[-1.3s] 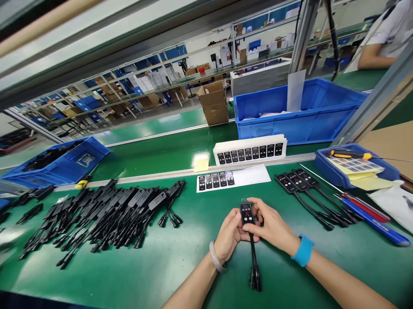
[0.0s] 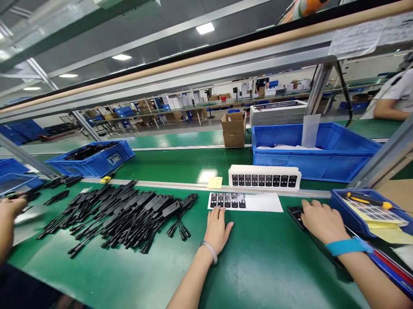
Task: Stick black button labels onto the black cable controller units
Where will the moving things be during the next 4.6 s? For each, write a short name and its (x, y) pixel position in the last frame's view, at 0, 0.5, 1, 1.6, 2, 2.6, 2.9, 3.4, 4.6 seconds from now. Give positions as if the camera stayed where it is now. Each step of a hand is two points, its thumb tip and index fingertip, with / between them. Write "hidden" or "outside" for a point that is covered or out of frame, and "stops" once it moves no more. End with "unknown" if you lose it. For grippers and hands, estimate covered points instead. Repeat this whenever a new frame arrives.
black cable controller unit: hidden hidden hidden (165, 206) (164, 206) (227, 227) (228, 224) (214, 217) (259, 255)
black button label: (242, 201) (242, 202) (258, 212) (268, 255) (267, 250) (276, 146) (272, 147) stops
black button label: (235, 200) (235, 200) (235, 200) (235, 200) (235, 200) (235, 200) (235, 200) (235, 202) (260, 244)
left hand: (229, 222)/(226, 208) (231, 224)/(227, 209) (226, 218)/(224, 205) (168, 213)/(160, 206) (169, 206)/(160, 202) (237, 225)/(230, 216) (236, 222)/(232, 217) (217, 208)/(217, 205) (268, 263)/(262, 242)
right hand: (305, 211)/(303, 205) (245, 194)/(244, 196) (263, 203)/(264, 209) (272, 236)/(277, 245) (271, 229)/(274, 238) (277, 146)/(285, 145) (273, 147)/(283, 140) (234, 194)/(236, 198) (262, 231)/(263, 234)

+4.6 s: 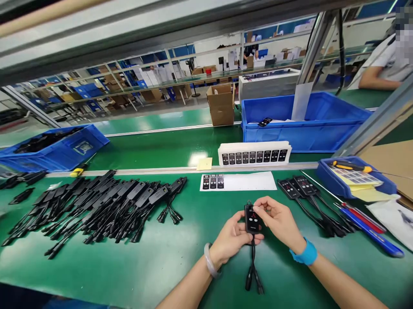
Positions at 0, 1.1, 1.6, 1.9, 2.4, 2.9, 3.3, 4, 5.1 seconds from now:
black cable controller unit: (252, 228) (253, 229) (249, 226) (247, 223) (248, 219) (288, 191) stops
black button label: (252, 219) (255, 220) (249, 217) (247, 215) (246, 211) (285, 186) stops
black button label: (221, 181) (221, 181) (221, 181) (221, 181) (221, 181) (221, 181) (221, 181) (252, 211) (255, 210)
left hand: (261, 236)/(254, 216) (262, 232)/(257, 218) (249, 219)/(253, 215) (246, 214)/(248, 209) (246, 212)/(245, 206) (220, 201)/(217, 189) (217, 202)/(213, 191) (158, 200)/(149, 189) (195, 192)/(189, 189)
right hand: (254, 207)/(255, 209) (254, 208)/(255, 208) (247, 219)/(247, 201) (245, 227)/(244, 198) (246, 219)/(244, 198) (292, 191)/(290, 181) (227, 176)/(223, 174) (259, 207)/(262, 207) (267, 204)/(264, 209)

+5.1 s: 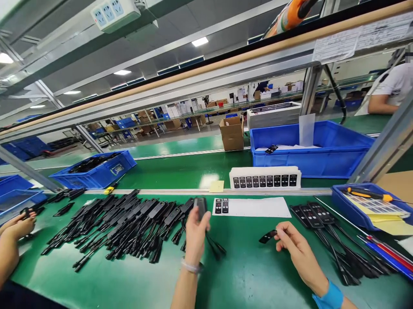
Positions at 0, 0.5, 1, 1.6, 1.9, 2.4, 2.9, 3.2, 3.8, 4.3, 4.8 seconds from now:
black cable controller unit: (201, 215) (258, 248) (270, 257) (270, 258) (271, 257) (270, 258) (263, 254) (262, 256) (303, 219) (333, 218) hidden
black button label: (268, 236) (276, 244) (272, 248) (272, 249) (273, 250) (270, 249) (261, 244) (261, 246) (298, 213) hidden hidden
left hand: (209, 213)/(204, 210) (267, 252)/(263, 236) (279, 266)/(273, 244) (278, 262)/(275, 245) (280, 263)/(275, 247) (278, 263)/(273, 248) (258, 236)/(264, 234) (266, 243)/(264, 238) (247, 235)/(247, 221) (232, 228)/(229, 215) (219, 232)/(226, 212)
right hand: (279, 229)/(277, 235) (278, 229)/(281, 236) (270, 234)/(272, 240) (270, 235)/(273, 241) (270, 235)/(273, 240) (271, 236)/(274, 233) (261, 259)/(257, 226) (266, 243)/(257, 227) (299, 220)/(298, 211) (318, 210)/(316, 203) (232, 204)/(230, 201)

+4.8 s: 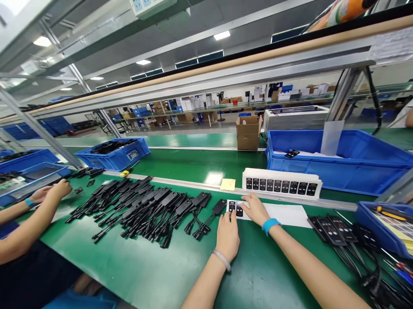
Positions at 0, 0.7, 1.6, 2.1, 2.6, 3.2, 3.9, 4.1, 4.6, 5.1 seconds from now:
black cable controller unit: (217, 209) (217, 209) (249, 233) (277, 264) (278, 263) (279, 263) (269, 255) (271, 258) (281, 236) hidden
black button label: (239, 209) (239, 210) (283, 237) (280, 254) (281, 254) (281, 254) (270, 245) (271, 248) (279, 229) hidden
left hand: (228, 229)/(237, 211) (224, 223)/(229, 204) (255, 230)/(254, 228) (289, 273)/(279, 250) (290, 269)/(281, 251) (290, 268)/(282, 252) (269, 241)/(273, 238) (275, 245)/(272, 241) (268, 240)/(268, 228) (278, 260)/(265, 227)
right hand: (243, 204)/(240, 201) (242, 203)/(240, 205) (292, 229)/(291, 233) (282, 239)/(281, 243) (280, 240)/(281, 244) (280, 239)/(282, 241) (268, 261)/(268, 230) (275, 246)/(266, 229) (286, 241)/(283, 219) (263, 211)/(254, 208)

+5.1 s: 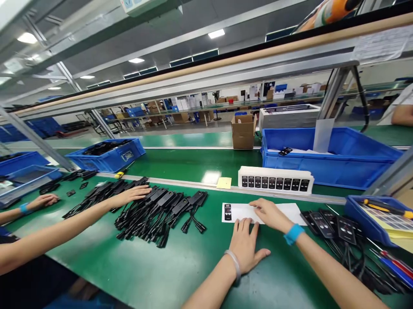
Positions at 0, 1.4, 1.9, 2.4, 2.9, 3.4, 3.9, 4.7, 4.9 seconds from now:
black cable controller unit: hidden (234, 225) (273, 253) (276, 256) (276, 254) (277, 254) stops
black button label: (228, 212) (274, 243) (274, 247) (275, 249) (276, 247) (277, 247) (278, 249) stops
left hand: (273, 254)/(260, 223) (246, 224)/(237, 217) (278, 266)/(271, 242) (281, 265)/(275, 245) (282, 267)/(276, 247) (284, 266)/(276, 246) stops
right hand: (258, 208)/(250, 205) (280, 228)/(279, 236) (276, 232)/(277, 238) (274, 235)/(275, 240) (279, 229)/(279, 235) (279, 232)/(280, 239) (277, 233)/(278, 239) (278, 236)/(279, 240) (279, 237)/(280, 241)

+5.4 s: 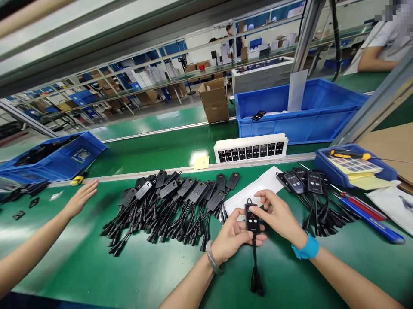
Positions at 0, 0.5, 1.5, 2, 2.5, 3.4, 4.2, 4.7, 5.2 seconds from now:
black button label: (252, 219) (245, 217) (297, 188) (296, 204) (293, 235) stops
white label backing strip: (253, 191) (253, 191) (253, 191) (243, 199) (258, 134) hidden hidden hidden hidden
white strip of black labels: (251, 152) (251, 152) (251, 152) (251, 152) (251, 152) (251, 152) (243, 154) (242, 226) (240, 249)
left hand: (259, 234)/(251, 218) (243, 214)/(246, 210) (250, 224)/(253, 213) (236, 213)/(235, 193) (226, 197)/(219, 184) (222, 205)/(227, 194) (223, 205)/(229, 196) (244, 233)/(241, 231) (242, 262)/(245, 259)
right hand: (252, 206)/(254, 200) (244, 232)/(240, 198) (290, 182)/(283, 168) (251, 196)/(249, 185) (285, 126)/(287, 128) (279, 173)/(272, 163) (259, 154)/(253, 153) unknown

